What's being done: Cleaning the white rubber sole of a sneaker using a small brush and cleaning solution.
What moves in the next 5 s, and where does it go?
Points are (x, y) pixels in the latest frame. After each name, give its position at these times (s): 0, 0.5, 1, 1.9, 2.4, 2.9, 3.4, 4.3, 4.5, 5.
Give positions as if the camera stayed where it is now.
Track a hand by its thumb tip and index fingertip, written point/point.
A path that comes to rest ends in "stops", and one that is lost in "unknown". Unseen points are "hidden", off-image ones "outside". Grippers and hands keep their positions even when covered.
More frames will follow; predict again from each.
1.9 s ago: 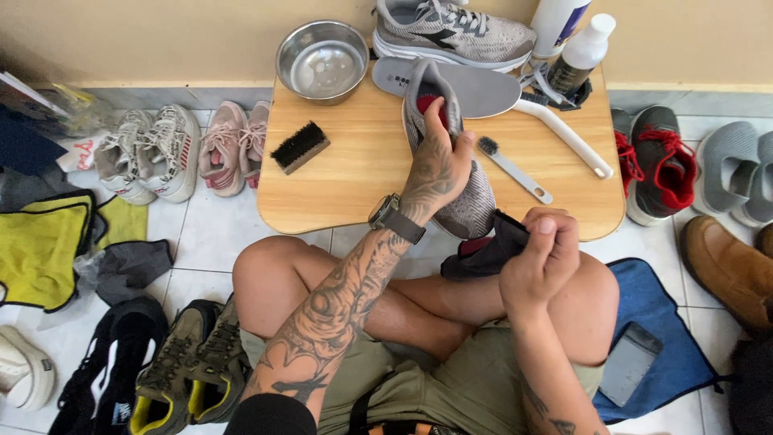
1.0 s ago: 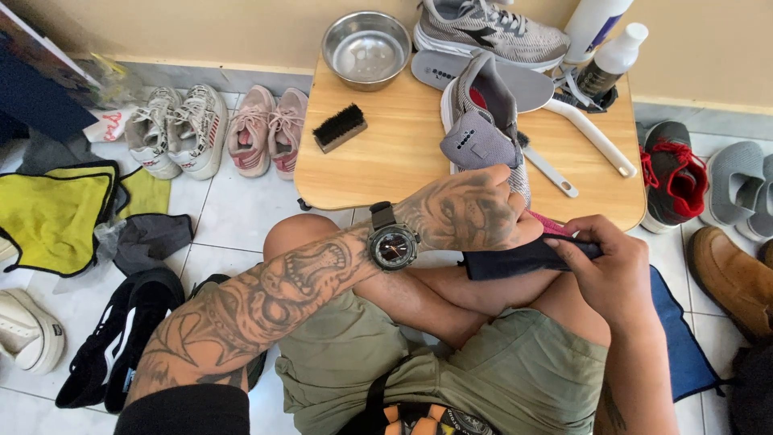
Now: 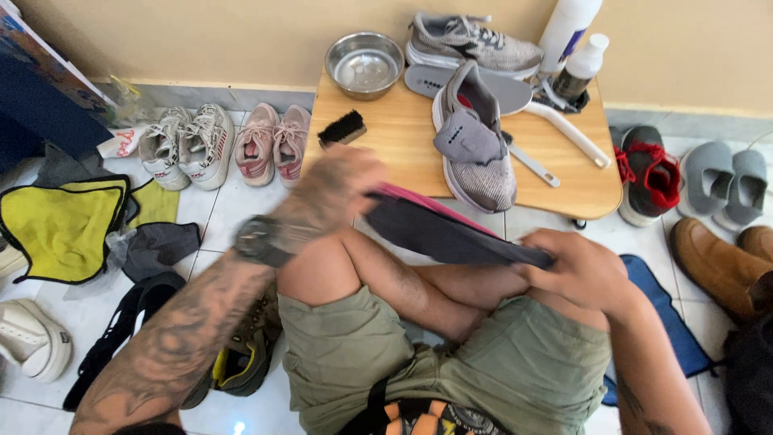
gray unlaced sneaker: (473, 138) (473, 138) (471, 116) (473, 115) (457, 138) (452, 123) (457, 125) (448, 117) stops
pink and dark gray cloth: (444, 232) (297, 251) (316, 280) stops
small gray-handled brush: (530, 162) (530, 162) (530, 162) (530, 162) (530, 162) (558, 117) (481, 156) (469, 152) (475, 139) (432, 179)
left hand: (370, 201)/(376, 184) (188, 306)/(181, 295) (400, 150)/(423, 150) (441, 103)/(433, 100) (431, 180)/(417, 120) (425, 183)/(410, 127) (438, 203)/(428, 134) (438, 191)/(434, 139) (437, 190)/(429, 139) (439, 184)/(428, 134)
right hand: (526, 272)/(523, 259) (380, 278)/(383, 261) (459, 164)/(488, 122) (515, 135)/(532, 95) (489, 166)/(528, 115) (557, 136)/(568, 133) (463, 156)/(483, 163) (467, 155)/(482, 155) (483, 141)/(496, 144) (434, 174)/(449, 174)

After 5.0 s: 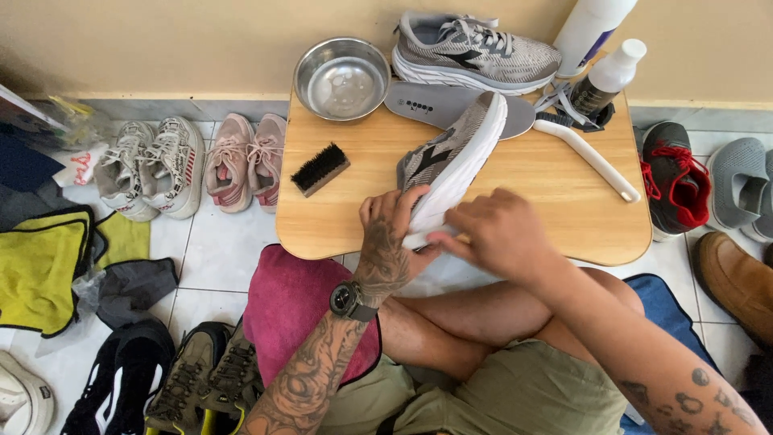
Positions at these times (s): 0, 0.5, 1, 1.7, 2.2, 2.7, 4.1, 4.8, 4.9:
gray unlaced sneaker: (452, 163) (455, 167) (467, 167) (476, 163) (475, 163) (468, 172) (437, 179) stops
small gray-handled brush: (437, 239) (484, 191) (489, 194) (455, 239) (451, 251) (503, 192) (506, 148) (518, 139) (503, 156)
left hand: (444, 239)/(431, 182) (442, 209)/(415, 186) (443, 193)/(429, 220) (449, 199)/(436, 217) (460, 199)/(442, 216) (454, 201)/(432, 220) (452, 211)/(448, 155) (448, 215)/(442, 161) (447, 216)/(443, 164)
right hand: (439, 230)/(456, 226) (485, 183)/(505, 180) (470, 203)/(508, 187) (434, 248)/(457, 214) (432, 256)/(464, 235) (483, 189)/(526, 189) (474, 149)/(511, 159) (499, 145)/(535, 155) (478, 160)/(517, 175)

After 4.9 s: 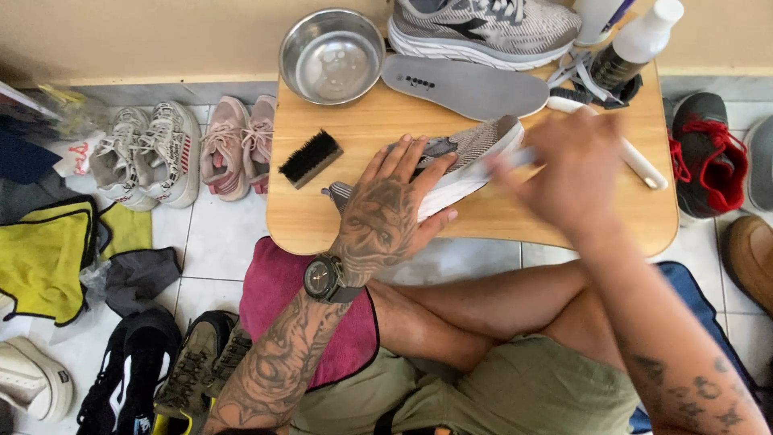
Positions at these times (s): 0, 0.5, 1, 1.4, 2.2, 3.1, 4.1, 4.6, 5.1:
gray unlaced sneaker: (440, 172) (439, 194) (438, 196) (430, 198) (435, 194) (442, 191) (446, 181) (440, 182) (442, 171)
small gray-handled brush: (515, 160) (548, 166) (534, 201) (549, 190) (523, 215) (570, 215) (589, 179) (569, 192) (559, 184)
left hand: (452, 213)/(448, 154) (431, 241)/(464, 191) (480, 230)/(488, 166) (473, 233)/(485, 173) (475, 230)/(490, 172) (473, 214)/(494, 197) (453, 174)/(431, 175) (455, 179)/(429, 176) (454, 161)/(429, 167)
right hand: (489, 148)/(532, 165) (531, 160)/(560, 164) (513, 194)/(542, 204) (536, 186)/(549, 193) (514, 196)/(545, 203) (562, 203)/(573, 225) (562, 161)/(608, 177) (542, 178)/(586, 190) (534, 171)/(570, 183)

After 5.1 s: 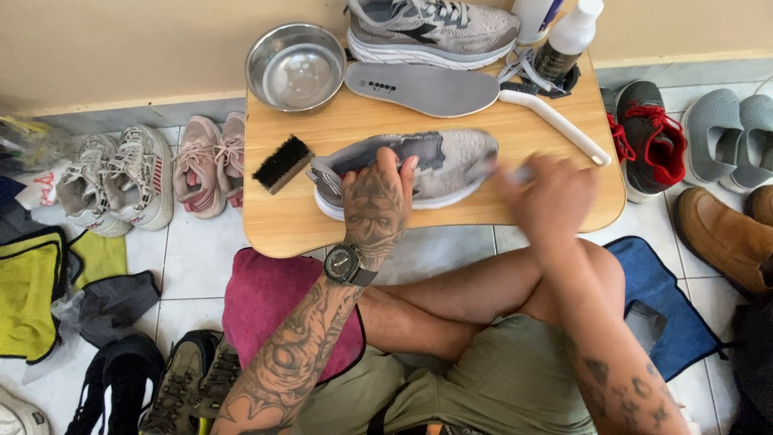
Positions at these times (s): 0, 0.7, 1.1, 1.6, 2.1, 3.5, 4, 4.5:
gray unlaced sneaker: (408, 172) (404, 174) (404, 174) (404, 174) (408, 163) (405, 160) (408, 165) (414, 153)
small gray-handled brush: (517, 175) (508, 136) (517, 156) stops
wooden black-bristled brush: (283, 164) (292, 163) (267, 172) (419, 219) (394, 214) (423, 180) (436, 174) (394, 198)
left hand: (418, 161)/(397, 170) (285, 160)/(268, 140) (285, 192)/(261, 184) (449, 248)/(425, 239) (360, 176)/(367, 141) (372, 192)/(384, 167) (373, 194)/(385, 165) (373, 174)/(380, 155)
right hand: (495, 166)/(529, 175) (514, 152)/(523, 133) (509, 166)/(539, 148) (408, 274)/(438, 195) (372, 249)/(399, 189) (395, 200)/(436, 148) (418, 192)/(450, 146) (374, 234)/(399, 182)

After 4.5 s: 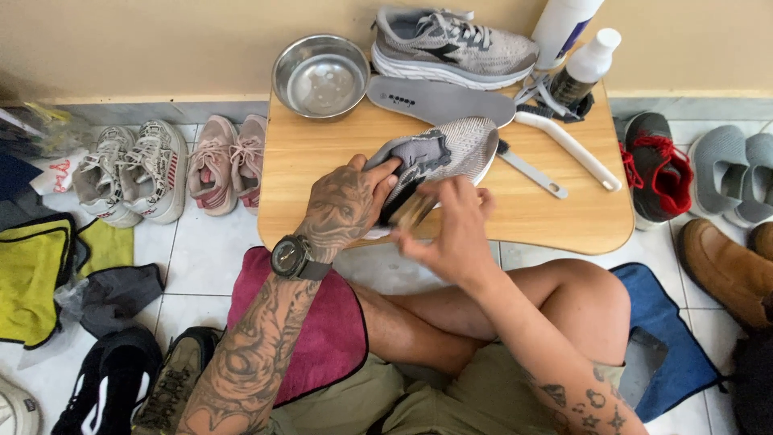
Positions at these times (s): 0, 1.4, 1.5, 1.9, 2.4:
wooden black-bristled brush: (411, 205) (400, 218) (406, 214) (356, 240) (388, 210)
left hand: (393, 181)/(400, 164) (389, 179)/(394, 189) (390, 177)/(397, 187) (386, 147)/(396, 181) (385, 159)/(391, 179)
right hand: (391, 238)/(418, 189) (364, 251)/(409, 205) (367, 237)/(418, 198) (333, 268)/(361, 228) (361, 238)/(402, 196)

